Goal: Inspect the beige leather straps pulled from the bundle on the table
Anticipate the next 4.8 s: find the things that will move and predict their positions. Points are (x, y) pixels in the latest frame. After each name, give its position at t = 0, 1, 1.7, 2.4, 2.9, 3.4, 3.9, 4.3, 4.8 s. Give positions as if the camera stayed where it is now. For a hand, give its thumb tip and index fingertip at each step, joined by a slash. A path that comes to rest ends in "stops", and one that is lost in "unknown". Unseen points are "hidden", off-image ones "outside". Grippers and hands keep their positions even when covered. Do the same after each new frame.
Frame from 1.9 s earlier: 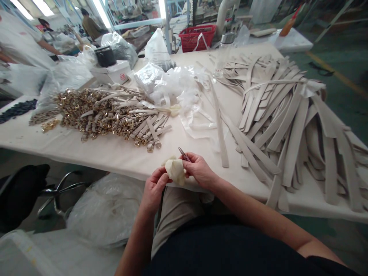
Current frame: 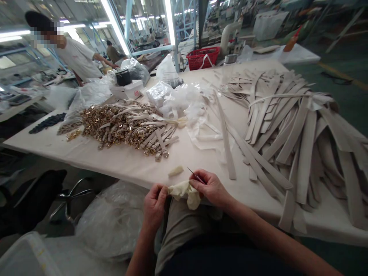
pale yellow latex glove: (186, 192) (200, 182) (215, 159) stops
pink-handled thread snips: (196, 176) (211, 165) (207, 163) (198, 172) (200, 177) (204, 172) (201, 174) (204, 179) (203, 183)
cut-off latex glove finger: (176, 171) (176, 171) (178, 172) (185, 180) (188, 184) (189, 180) (183, 182) (187, 184) (188, 188)
left hand: (167, 186)/(168, 193) (173, 179)/(171, 178) (177, 175)/(177, 174) (182, 182)/(183, 182) (184, 186)/(185, 185) (176, 183)/(173, 183) (180, 183)/(179, 180) (184, 191)/(179, 189) (187, 192)/(186, 195)
right hand: (188, 181)/(191, 183) (203, 169)/(205, 172) (196, 166)/(193, 166) (189, 179)/(186, 178) (191, 184)/(187, 182) (192, 179)/(193, 179) (190, 181)/(193, 184) (188, 185)/(192, 185) (188, 187)/(191, 190)

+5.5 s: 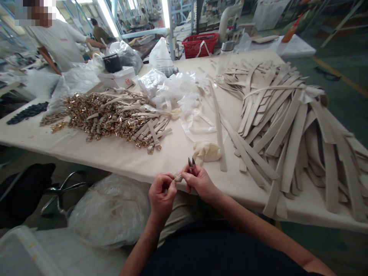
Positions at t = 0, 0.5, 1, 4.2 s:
pink-handled thread snips: (193, 167) (192, 168) (195, 169) (195, 178)
cut-off latex glove finger: (178, 177) (176, 178) (176, 181) (193, 195)
left hand: (174, 182)/(173, 187) (171, 177)/(169, 183) (171, 180)/(168, 186) (183, 195)/(197, 206)
right hand: (180, 174)/(183, 177) (179, 178)/(181, 172) (178, 179)/(184, 176) (181, 182)/(180, 180)

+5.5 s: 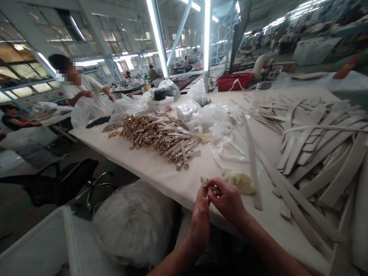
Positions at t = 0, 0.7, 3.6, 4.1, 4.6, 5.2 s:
pink-handled thread snips: (214, 189) (215, 189) hidden (212, 202) (213, 203) (209, 201)
cut-off latex glove finger: (204, 182) (200, 188) (194, 199) (196, 188) (205, 193) (197, 190)

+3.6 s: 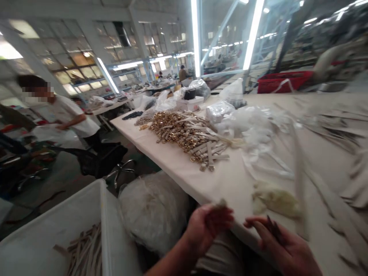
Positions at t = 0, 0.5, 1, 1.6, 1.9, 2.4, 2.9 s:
pink-handled thread snips: hidden (243, 214) (243, 215) (238, 211) (238, 214) (230, 216) (234, 235)
cut-off latex glove finger: (220, 205) (226, 193) (235, 202) (226, 197) (225, 197) (229, 200) (230, 205)
left hand: (212, 207)/(229, 213) (235, 235)/(226, 192) (249, 244)/(240, 204) (220, 197)/(234, 191) (221, 202)/(235, 193) (224, 205)/(239, 198) (226, 206)/(239, 203)

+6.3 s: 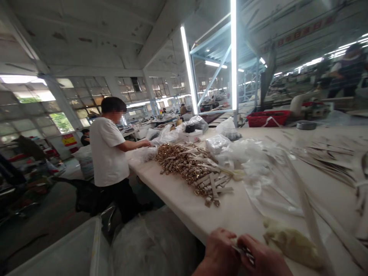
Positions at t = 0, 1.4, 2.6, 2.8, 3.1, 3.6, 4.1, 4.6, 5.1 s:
pink-handled thread snips: (244, 253) (257, 258) (256, 227) stops
cut-off latex glove finger: hidden (251, 232) (217, 209) (216, 208) (222, 217) (229, 221) (229, 228) (237, 239) (229, 228)
left hand: (237, 244)/(238, 249) (221, 225)/(236, 229) (221, 225)/(221, 203) (222, 226)/(219, 201) (224, 230)/(225, 206) (230, 236)/(232, 215) (232, 257)/(232, 225) (230, 239)/(235, 228) (217, 236)/(238, 251)
right hand: (243, 247)/(239, 250) (253, 256)/(252, 257) unknown

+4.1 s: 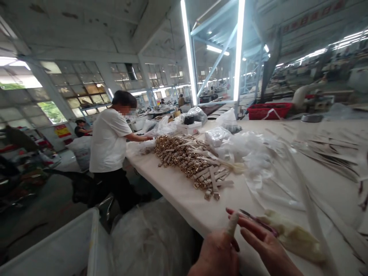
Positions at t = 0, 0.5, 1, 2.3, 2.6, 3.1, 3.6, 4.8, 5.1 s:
pale yellow latex glove: (293, 237) (293, 237) (293, 237) (293, 237) (293, 237) (277, 238) (246, 236) (239, 231) (232, 235)
pink-handled thread snips: (260, 223) (260, 223) (260, 223) (260, 223) (253, 220) (315, 218) (282, 253) (254, 216) (247, 224)
cut-off latex glove finger: (232, 225) (241, 236) (235, 228) (260, 238) (245, 232) (225, 223) (204, 220) (191, 219) (199, 234)
left hand: (235, 254)/(236, 222) (233, 237)/(238, 225) (222, 236)/(245, 253) (268, 252)/(265, 245) (266, 242)/(267, 245) (233, 228)/(234, 228) (210, 226)/(211, 222) (203, 231)/(198, 220) (208, 241)/(206, 239)

